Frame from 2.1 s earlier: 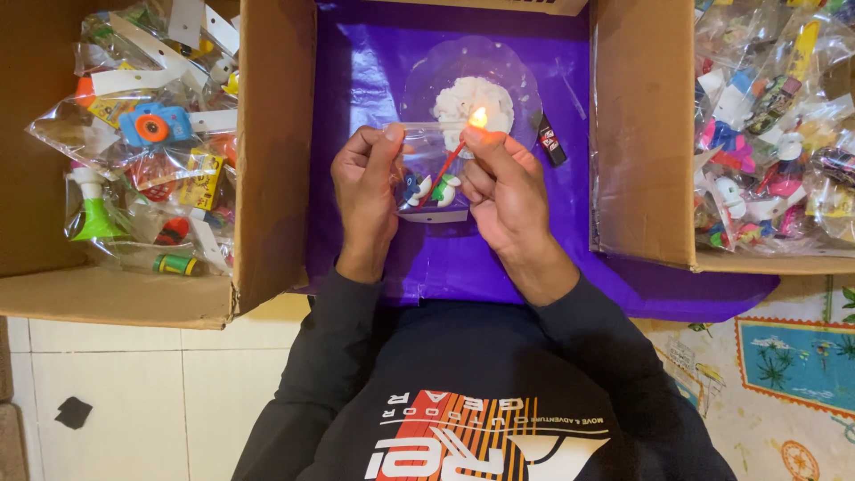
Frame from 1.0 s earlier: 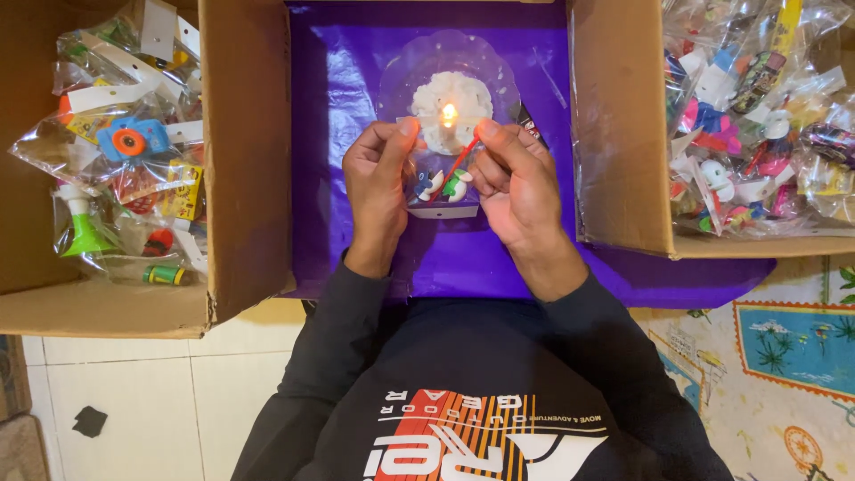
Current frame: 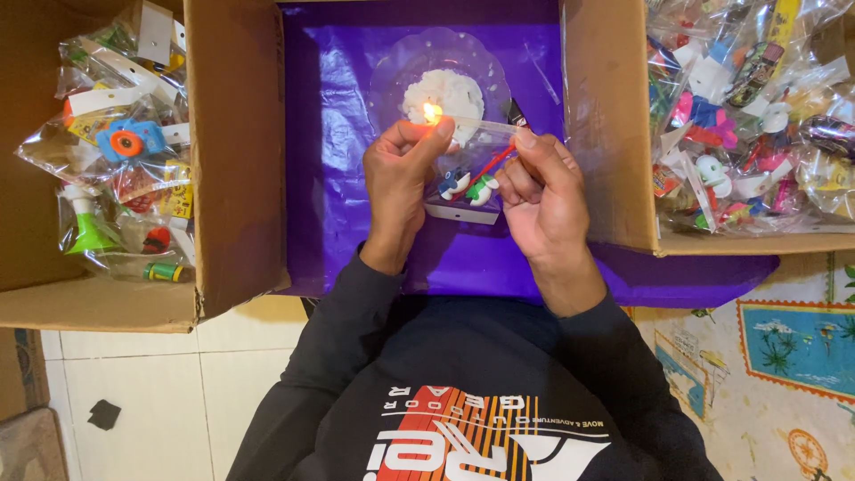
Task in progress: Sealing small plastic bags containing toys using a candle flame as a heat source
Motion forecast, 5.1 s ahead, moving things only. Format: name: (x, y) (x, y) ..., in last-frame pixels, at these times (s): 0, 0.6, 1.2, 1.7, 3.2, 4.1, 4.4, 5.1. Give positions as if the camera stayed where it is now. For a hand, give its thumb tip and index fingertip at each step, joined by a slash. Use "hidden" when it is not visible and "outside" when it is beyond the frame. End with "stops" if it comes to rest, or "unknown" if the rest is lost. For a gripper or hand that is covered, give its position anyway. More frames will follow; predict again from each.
small clear plastic bag of toys with a red stick: (469, 171) (442, 170) (406, 169) (392, 173) (431, 159) (456, 166) (430, 157) (424, 202)
left hand: (451, 124)/(441, 135) (415, 119)/(413, 129) (374, 120)/(377, 131) (359, 131)/(361, 141) (402, 122)/(403, 125) (437, 122)/(412, 128) (402, 119)/(383, 110) (406, 180)/(400, 159)
right hand: (519, 136)/(523, 153) (486, 131)/(499, 153) (447, 123)/(467, 146) (431, 132)/(450, 154) (469, 128)/(492, 154) (502, 138)/(524, 166) (473, 130)/(494, 155) (467, 182)/(477, 196)

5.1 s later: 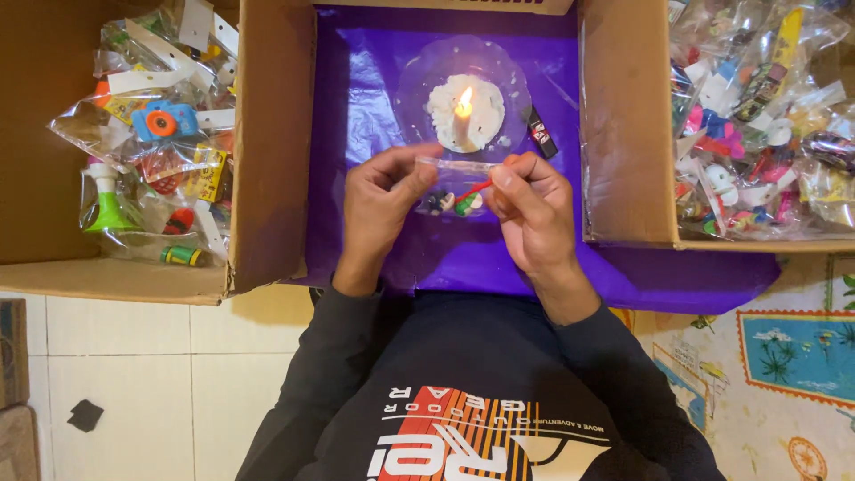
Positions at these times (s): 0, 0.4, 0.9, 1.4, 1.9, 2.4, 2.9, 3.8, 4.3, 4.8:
small clear plastic bag of toys with a red stick: (456, 190) (449, 189) (451, 191) (442, 180) (458, 163) (447, 155) (424, 152) (451, 156) (433, 173) (445, 193)
left hand: (440, 167)/(434, 148) (447, 183)/(443, 173) (451, 186)/(448, 167) (428, 147)/(426, 135) (440, 122)/(426, 122) (425, 113)/(406, 119) (396, 112)/(377, 118) (427, 113)/(404, 115) (420, 159)/(416, 131) (443, 179)/(441, 167)
right hand: (498, 172)/(506, 186) (493, 184)/(484, 165) (470, 168)/(475, 178) (477, 152)/(478, 156) (499, 137)/(504, 150) (487, 125)/(493, 137) (461, 123)/(467, 137) (490, 131)/(493, 144) (467, 154)/(475, 160) (458, 175)/(459, 157)

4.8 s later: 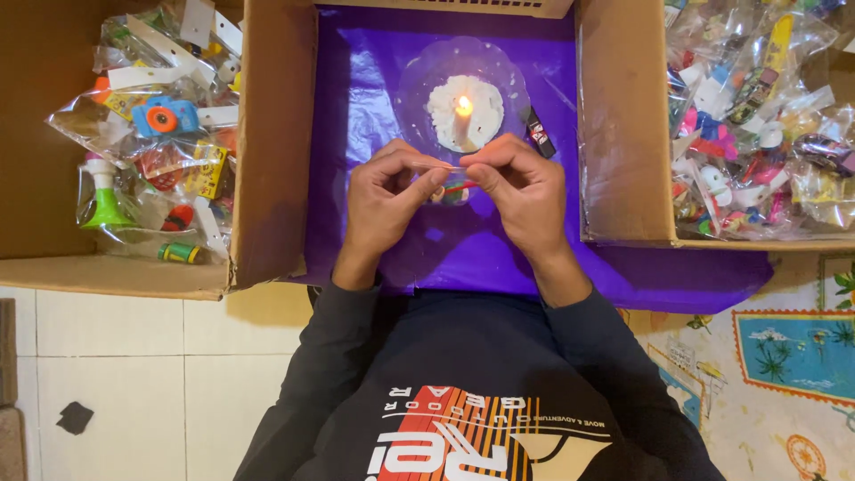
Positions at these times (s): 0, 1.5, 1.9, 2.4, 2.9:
small clear plastic bag of toys with a red stick: (452, 187) (391, 216) (393, 215) (411, 210) (386, 226)
left hand: (450, 174)/(448, 161) (386, 201)/(380, 197) (386, 200)/(382, 179) (411, 194)/(407, 184) (371, 220)/(358, 181)
right hand: (465, 169)/(466, 152) (418, 193)/(413, 183) (422, 185)/(416, 185) (426, 195)/(433, 179) (405, 195)/(407, 187)

